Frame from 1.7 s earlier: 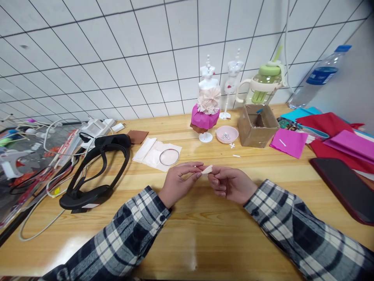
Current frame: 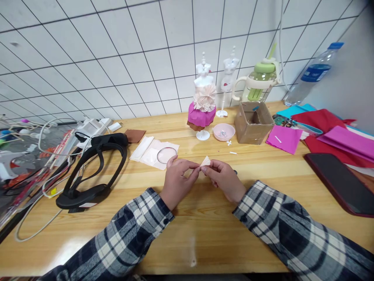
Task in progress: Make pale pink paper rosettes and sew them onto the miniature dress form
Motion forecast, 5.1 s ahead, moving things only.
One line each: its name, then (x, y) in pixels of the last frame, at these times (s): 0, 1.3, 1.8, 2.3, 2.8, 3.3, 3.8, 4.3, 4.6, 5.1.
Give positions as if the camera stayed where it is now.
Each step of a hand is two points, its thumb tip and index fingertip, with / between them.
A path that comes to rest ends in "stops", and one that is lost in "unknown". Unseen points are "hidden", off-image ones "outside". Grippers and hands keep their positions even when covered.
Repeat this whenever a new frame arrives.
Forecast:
pale pink pleated paper rosette: (205, 162) (210, 190) (203, 170) (201, 161) (206, 165) (207, 164) (209, 172) (204, 154) (193, 161) (202, 167)
left hand: (199, 169)/(199, 169) (199, 185)/(208, 189) (198, 178)/(199, 181) (198, 167)/(201, 171) (202, 169)/(204, 173) (203, 170)/(203, 172) (202, 172)/(202, 175) (190, 162)/(193, 156) (201, 167)/(203, 160) (203, 173)/(205, 170)
right hand: (201, 167)/(205, 173) (210, 180)/(207, 184) (206, 176)/(208, 180) (205, 166)/(205, 162) (202, 171)/(203, 168) (204, 173)/(203, 152) (206, 182)/(201, 168) (219, 158)/(214, 156) (206, 167)/(203, 165) (199, 181)/(198, 160)

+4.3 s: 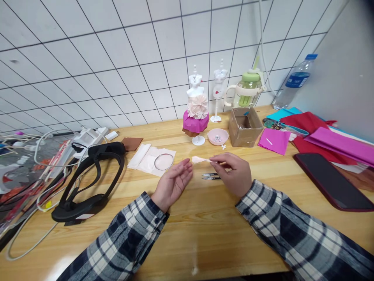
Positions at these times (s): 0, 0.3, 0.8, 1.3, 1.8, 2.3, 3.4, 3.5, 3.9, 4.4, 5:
pale pink pleated paper rosette: (199, 160) (189, 167) (198, 172) (198, 177) (196, 173) (190, 176) (193, 178) (193, 178) (193, 178) (191, 179) (193, 181)
black thread snips: (213, 176) (213, 176) (213, 176) (213, 176) (212, 176) (205, 171) (200, 174) (200, 173) (199, 174) hidden hidden
left hand: (187, 167)/(189, 162) (196, 172)/(198, 166) (199, 178)/(201, 175) (197, 182)/(203, 170) (195, 175)/(195, 175) (194, 173)/(194, 172) (198, 177)/(197, 177) (198, 177)/(197, 178) (199, 177)/(197, 178) (198, 177)/(197, 178) (200, 179)/(198, 182)
right hand: (213, 163)/(209, 161) (201, 172)/(199, 170) (195, 187)/(194, 166) (200, 177)/(200, 176) (206, 179)/(208, 170) (202, 171)/(206, 171) (199, 176)/(202, 178) stops

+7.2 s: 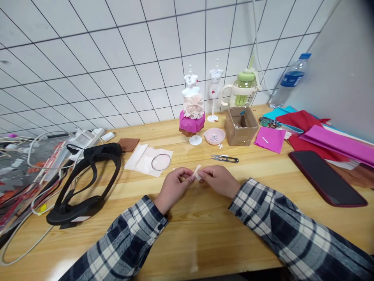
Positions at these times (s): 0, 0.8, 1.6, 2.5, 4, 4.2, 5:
pale pink pleated paper rosette: (197, 173) (200, 189) (204, 181) (202, 185) (198, 176) stops
left hand: (195, 176)/(194, 176) (197, 179)/(197, 181) (203, 188)/(199, 183) (198, 185)/(196, 185) (191, 172)/(191, 173) (190, 170)/(191, 171) (195, 178)/(192, 177)
right hand: (200, 173)/(201, 183) (196, 180)/(195, 177) (205, 173)/(202, 173) (205, 181)/(206, 182) (199, 171)/(202, 171) (198, 174)/(201, 170) (204, 177)/(199, 169)

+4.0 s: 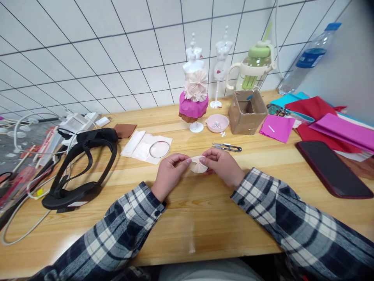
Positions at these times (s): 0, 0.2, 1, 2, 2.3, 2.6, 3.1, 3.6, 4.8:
left hand: (191, 160)/(191, 161) (190, 158)/(191, 159) (194, 166)/(191, 165) (192, 171)/(195, 170) (191, 169)/(193, 170) (191, 166)/(193, 168) (191, 165)/(194, 166) (191, 164)/(193, 166) (195, 164)/(190, 157)
right hand: (199, 159)/(202, 159) (198, 162)/(201, 158) (203, 165)/(199, 157) (202, 166)/(202, 169) (202, 166)/(200, 166) (199, 166)/(199, 169) (195, 166)/(198, 167) (198, 165)/(199, 168) (192, 164)/(193, 160)

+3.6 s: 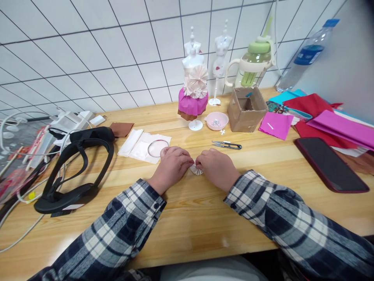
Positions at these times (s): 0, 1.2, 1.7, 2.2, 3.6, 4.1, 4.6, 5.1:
pale pink pleated paper rosette: (196, 169) (193, 162) (197, 166) (196, 163) (198, 161) (200, 163) (198, 162) (195, 162)
left hand: (192, 162)/(193, 165) (196, 162)/(191, 156) (199, 166)/(192, 151) (200, 167)/(194, 152) (195, 164)/(190, 149) (198, 167)/(192, 150) (198, 165)/(192, 151) (201, 163)/(197, 163)
right hand: (198, 163)/(200, 167) (193, 163)/(193, 159) (195, 162)/(196, 162) (195, 161)/(195, 158) (197, 168)/(194, 156) (196, 163)/(198, 160) (195, 161)/(198, 158) (197, 158)/(198, 156)

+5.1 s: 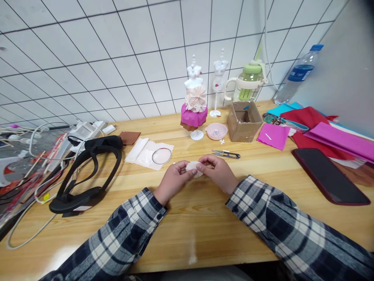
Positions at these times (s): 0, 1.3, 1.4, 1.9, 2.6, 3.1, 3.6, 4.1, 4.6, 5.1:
pale pink pleated paper rosette: (195, 169) (194, 171) (193, 169) (196, 174) (182, 160) (184, 162) stops
black thread snips: (226, 155) (226, 155) (226, 155) (226, 155) (210, 154) (195, 163) stops
left hand: (200, 170)/(197, 170) (197, 171)/(195, 169) (196, 169)/(194, 164) (199, 177)/(197, 169) (184, 162)/(183, 156) (187, 163)/(188, 160) (187, 164)/(188, 160) stops
right hand: (197, 166)/(198, 164) (198, 169)/(197, 157) (197, 172)/(196, 158) (204, 165)/(199, 154) (208, 158)/(210, 158) (197, 167)/(196, 171) (196, 169)/(195, 171) stops

